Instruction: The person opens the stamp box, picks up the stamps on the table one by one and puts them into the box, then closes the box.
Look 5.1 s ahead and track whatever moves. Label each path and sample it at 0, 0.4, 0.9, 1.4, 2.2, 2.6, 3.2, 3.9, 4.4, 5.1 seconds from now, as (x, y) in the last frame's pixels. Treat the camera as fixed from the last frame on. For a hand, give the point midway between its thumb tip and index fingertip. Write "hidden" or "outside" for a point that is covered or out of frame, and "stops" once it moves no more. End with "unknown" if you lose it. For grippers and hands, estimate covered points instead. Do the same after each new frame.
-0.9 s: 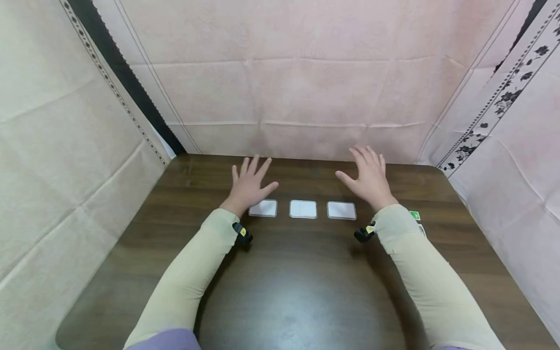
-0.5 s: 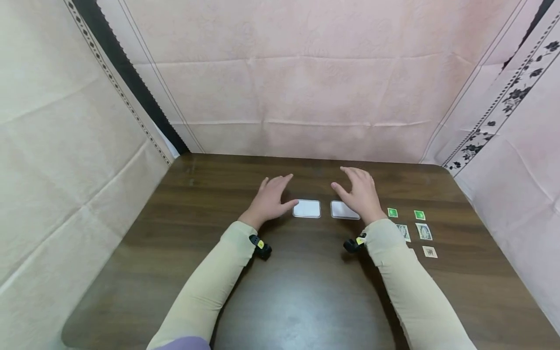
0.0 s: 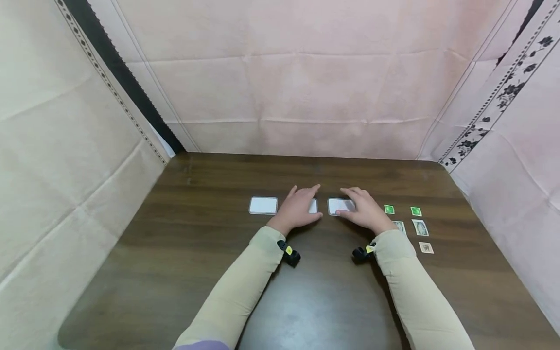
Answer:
clear plastic box lid: (340, 206) (340, 206) (343, 206) (343, 205) (342, 191) (341, 184) (340, 181) stops
left hand: (319, 199) (331, 203) (333, 203) (334, 205) (333, 192) (334, 189) stops
right hand: (336, 200) (347, 206) (347, 208) (348, 206) (348, 192) (346, 186) (345, 185) (346, 183) (345, 183) (333, 184)

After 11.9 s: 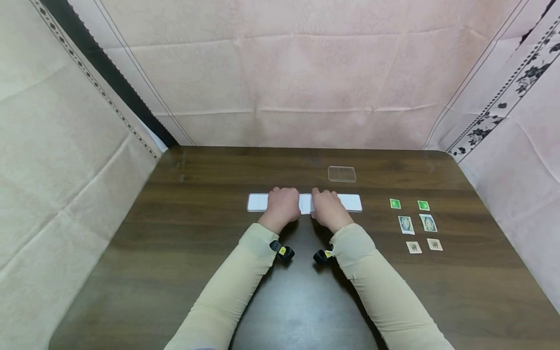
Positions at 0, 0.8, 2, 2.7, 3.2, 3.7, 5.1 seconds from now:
clear plastic box lid: (305, 202) (306, 200) (302, 180) (303, 172) (306, 174) stops
left hand: (295, 207) (294, 203) (294, 181) (295, 172) (298, 174) (298, 173) (256, 199)
right hand: (312, 203) (313, 202) (308, 182) (309, 172) (311, 175) (312, 173) (275, 196)

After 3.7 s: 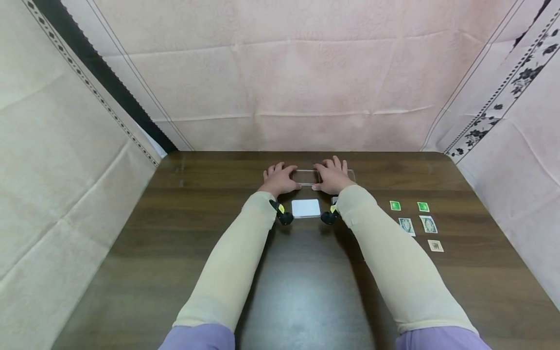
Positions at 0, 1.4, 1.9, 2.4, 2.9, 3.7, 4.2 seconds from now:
left hand: (297, 176) (256, 203) (255, 208) (256, 209) (256, 208) (256, 212) (255, 214)
right hand: (311, 176) (275, 200) (266, 206) (266, 207) (266, 208) stops

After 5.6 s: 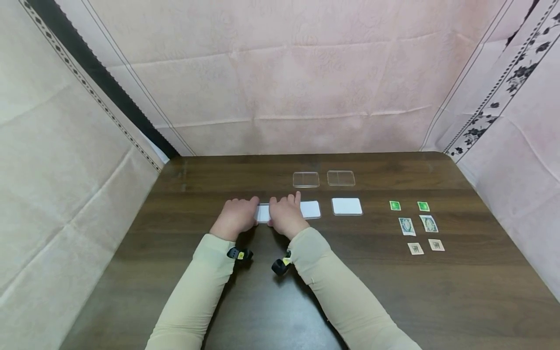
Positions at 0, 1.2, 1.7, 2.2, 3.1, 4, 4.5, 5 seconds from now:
clear plastic box lid: (263, 212) (265, 178) stops
left hand: (255, 215) (258, 177) (260, 179) (259, 178) (261, 169) (288, 200) (317, 202) (334, 205)
right hand: (268, 211) (269, 178) (270, 180) (271, 179) (294, 165) (385, 181) (396, 196) (395, 200)

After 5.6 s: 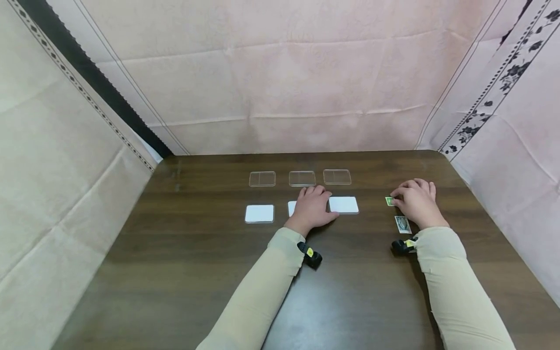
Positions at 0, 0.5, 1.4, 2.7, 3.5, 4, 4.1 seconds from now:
small green postage stamp: (391, 201) (391, 200) (390, 202) (346, 201) (335, 204) stops
right hand: (390, 199) (391, 199) (390, 200) (347, 196) (335, 200) stops

